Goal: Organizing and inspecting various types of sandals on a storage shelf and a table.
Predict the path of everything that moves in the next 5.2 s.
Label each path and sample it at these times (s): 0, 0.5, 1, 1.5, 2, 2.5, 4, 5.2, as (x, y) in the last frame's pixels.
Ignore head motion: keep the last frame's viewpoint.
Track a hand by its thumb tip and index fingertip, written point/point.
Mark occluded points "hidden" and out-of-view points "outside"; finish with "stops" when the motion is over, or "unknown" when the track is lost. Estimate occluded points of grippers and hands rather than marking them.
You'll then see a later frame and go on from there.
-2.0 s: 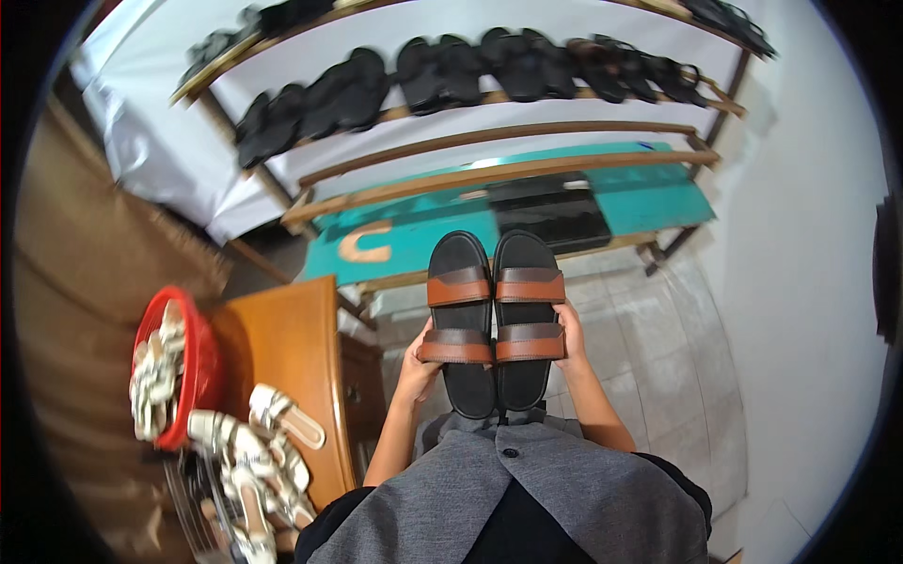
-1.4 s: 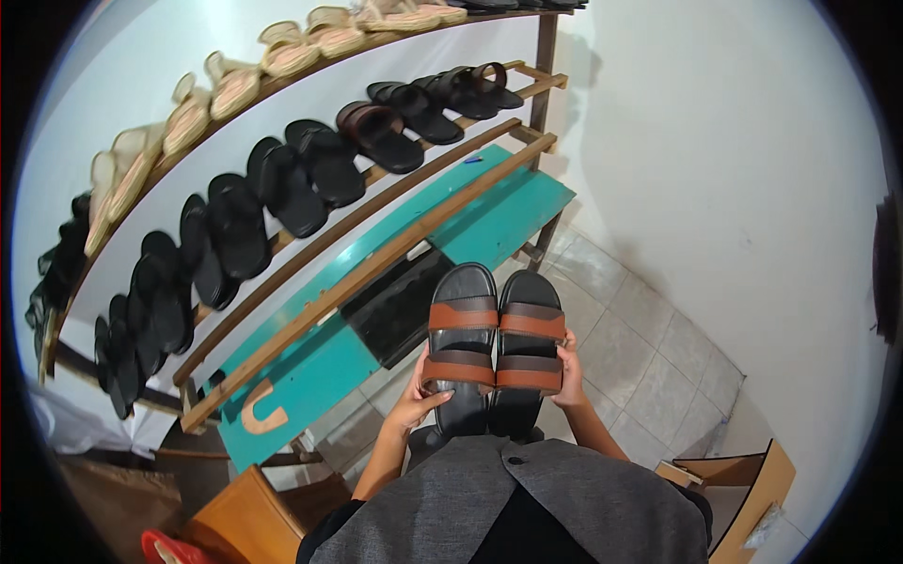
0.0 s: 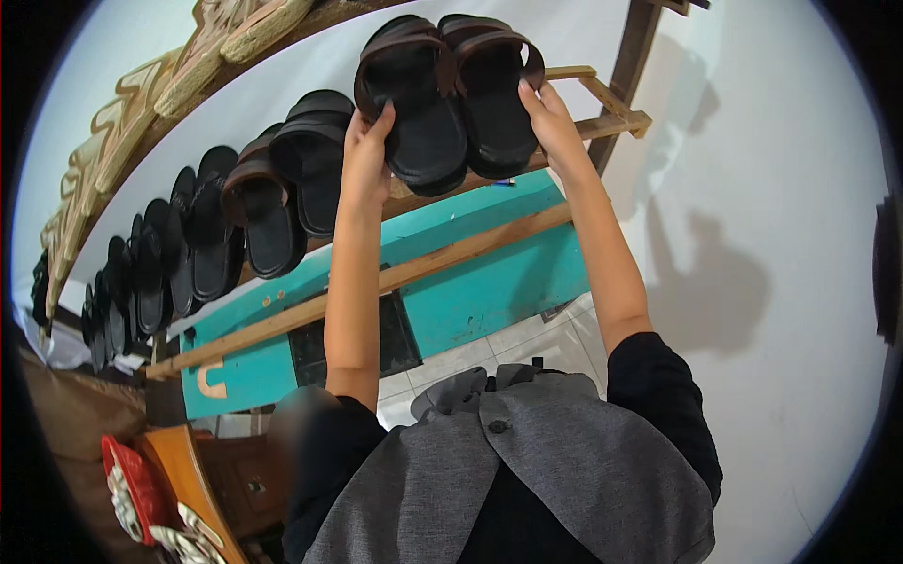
black slide sandal with brown straps: (413, 106) (422, 123) (417, 127) (408, 128) (375, 124) (409, 124) (397, 120) hidden
black slide sandal with brown straps: (492, 96) (496, 104) (504, 102) (477, 103) (480, 106) (482, 104) (460, 95) hidden
left hand: (392, 105)/(395, 93) (410, 122)/(409, 124) (403, 136)/(389, 133) (385, 138)/(369, 128) (348, 142)/(348, 135) (385, 139)/(358, 139) (316, 336)/(301, 327) outside
right hand: (522, 82)/(517, 77) (517, 100)/(521, 109) (519, 96)/(512, 96) (494, 91)/(485, 96) (499, 101)/(489, 103) (504, 110)/(511, 103) (348, 327)/(337, 323) outside

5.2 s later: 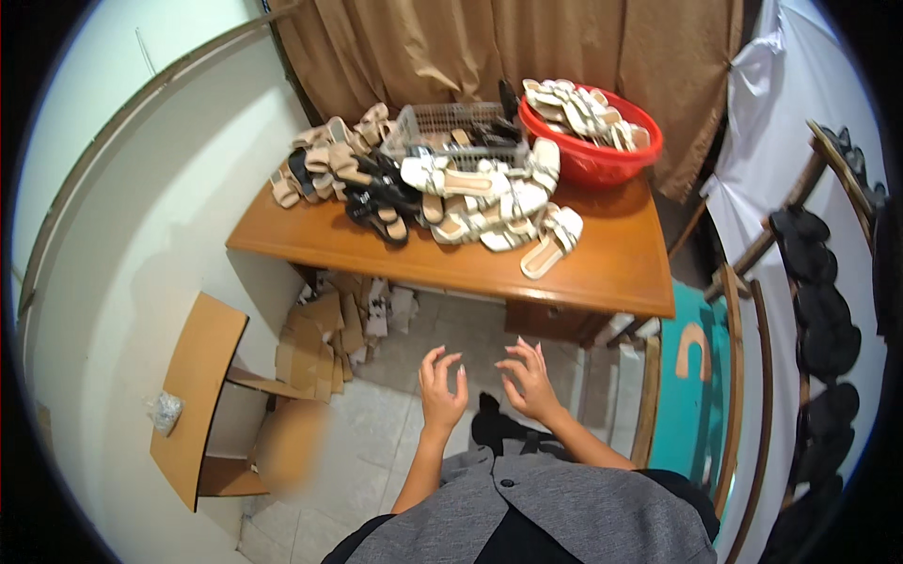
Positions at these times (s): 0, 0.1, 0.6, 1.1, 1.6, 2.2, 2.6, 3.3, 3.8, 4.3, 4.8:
black rhinestone sandal with tan insole: hidden hidden (496, 140) (496, 140) (493, 139) (473, 144) (474, 159) (472, 171) (477, 171) (514, 166) (509, 212)
black rhinestone sandal with tan insole: hidden hidden hidden hidden hidden hidden (462, 107) (480, 136) (470, 118) (455, 116) (449, 164)
left hand: (461, 373)/(457, 358) (456, 345)/(452, 330) (452, 250)/(445, 237) (442, 197)/(438, 183) (440, 195)/(442, 186) (440, 188)/(439, 183) (448, 136)/(447, 133) (459, 129)/(463, 133) (460, 114)/(461, 119) (421, 121)/(424, 120) (430, 164)/(433, 165)
right hand: (506, 382)/(501, 368) (495, 357)/(491, 341) (469, 260)/(470, 243) (478, 184)/(488, 166) (505, 166)/(505, 151) (493, 170)/(485, 158) (474, 201)/(478, 190) (483, 197)/(502, 192) (492, 197)/(501, 194) (545, 197)/(552, 190) (549, 233)/(555, 226)

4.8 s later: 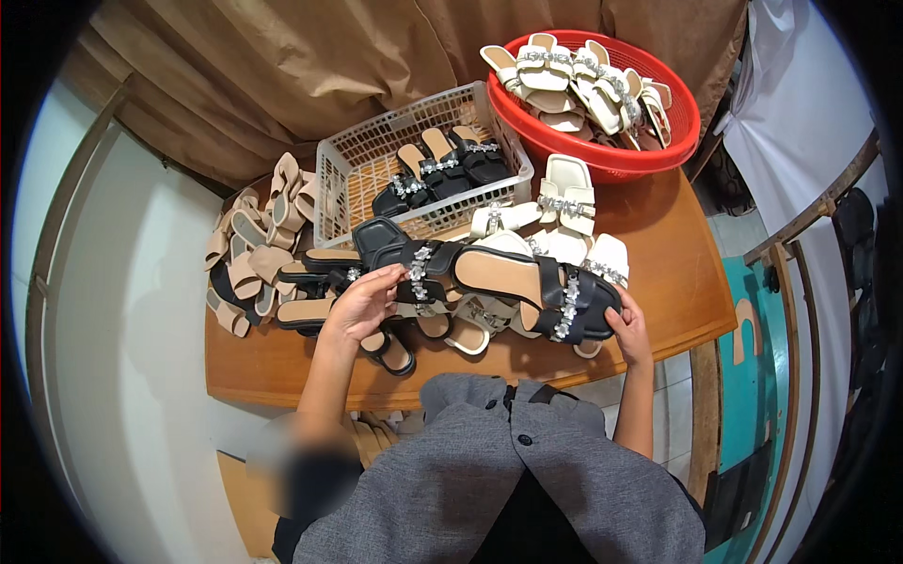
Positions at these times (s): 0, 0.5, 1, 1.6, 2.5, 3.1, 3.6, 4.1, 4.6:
black rhinestone sandal with tan insole: (540, 292) (510, 277) (477, 277) (476, 280) (480, 273) (484, 272) (479, 271) stops
left hand: (399, 270)/(404, 267) (410, 283)/(402, 249) (431, 305)/(435, 236) (441, 303)/(440, 246) (475, 315)/(469, 241) (476, 306)/(464, 237) (475, 303)/(460, 271) (476, 305)/(465, 254) (447, 313)/(442, 237)
right hand: (605, 310)/(604, 285) (564, 281)/(558, 259) (515, 273)/(514, 256) (515, 268)/(515, 245) (509, 246)/(495, 223) (501, 313)/(503, 235) (495, 306)/(490, 232) (483, 307)/(479, 234) (482, 293)/(481, 242)

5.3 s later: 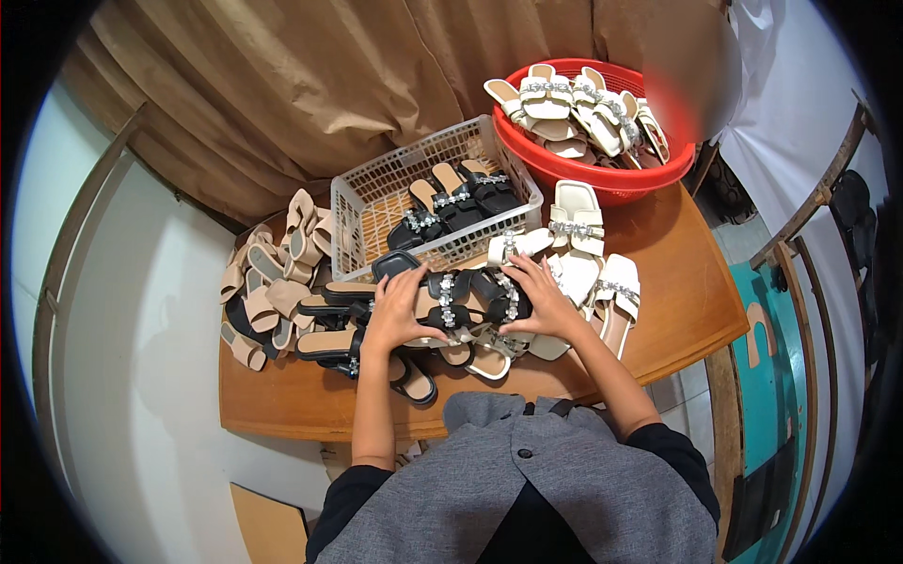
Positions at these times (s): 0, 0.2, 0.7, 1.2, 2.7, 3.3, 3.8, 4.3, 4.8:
left hand: (447, 342)/(428, 267) (427, 337)/(406, 280) (425, 335)/(408, 280) (425, 332)/(408, 276) (434, 303)/(464, 304) (443, 290)/(471, 286) (428, 276)/(470, 271) (415, 285)/(437, 285) (410, 319)/(396, 322)
right hand: (503, 333)/(505, 269) (521, 339)/(521, 275) (531, 327)/(525, 278) (528, 325)/(520, 278) (553, 299)/(555, 283) (546, 300)/(552, 280) (547, 292)/(550, 277) (553, 288)/(542, 281) (550, 291)/(540, 279)

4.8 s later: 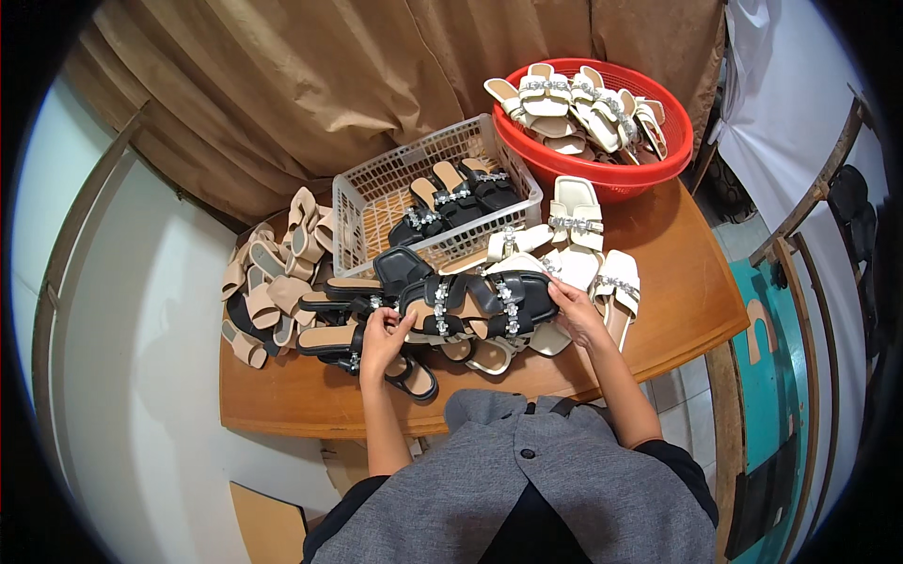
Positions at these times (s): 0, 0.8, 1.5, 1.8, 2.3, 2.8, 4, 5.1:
black rhinestone sandal with tan insole: (502, 305) (498, 305) (493, 317) (487, 319) (485, 322) (485, 323) (479, 323) (544, 353)
black rhinestone sandal with tan insole: (440, 306) (438, 303) (438, 301) (430, 301) (433, 301) (430, 311) (418, 304) (483, 328)
left hand: (411, 316)/(397, 318) (404, 304)/(392, 311) (452, 313)/(426, 285) (445, 304)/(432, 280) (443, 302)/(438, 294) (447, 316)/(429, 308) (466, 343)/(446, 336) (486, 366)/(460, 293)
right hand: (550, 287)/(540, 275) (543, 293)/(536, 282) (542, 314)/(530, 314) (536, 318)/(526, 315) (532, 319)/(522, 318) (534, 319)/(524, 320) (529, 321)/(517, 323) (586, 368)/(581, 347)

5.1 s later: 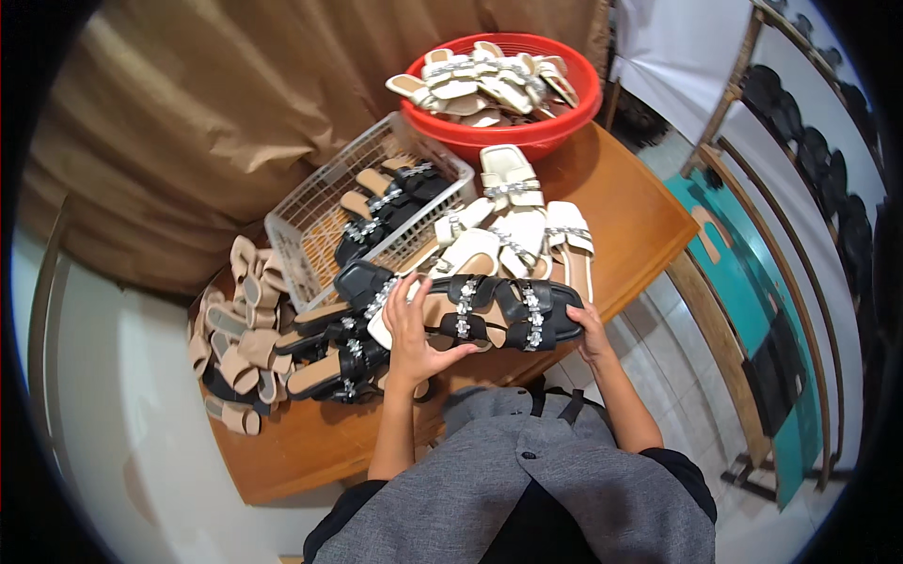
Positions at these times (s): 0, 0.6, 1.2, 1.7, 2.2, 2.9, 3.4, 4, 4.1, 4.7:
black rhinestone sandal with tan insole: (522, 314) (618, 392) (733, 481) (779, 520) hidden hidden hidden hidden hidden hidden
black rhinestone sandal with tan insole: (460, 309) (610, 335) (772, 447) (809, 502) hidden hidden hidden hidden hidden hidden
left hand: (476, 343)/(428, 283) (591, 329)/(593, 311) (759, 445)/(759, 439) (777, 516)/(781, 509) unknown
right hand: (566, 313)/(553, 297) (634, 423)/(635, 400) (720, 509)/(726, 495) (765, 540)/(767, 529) unknown

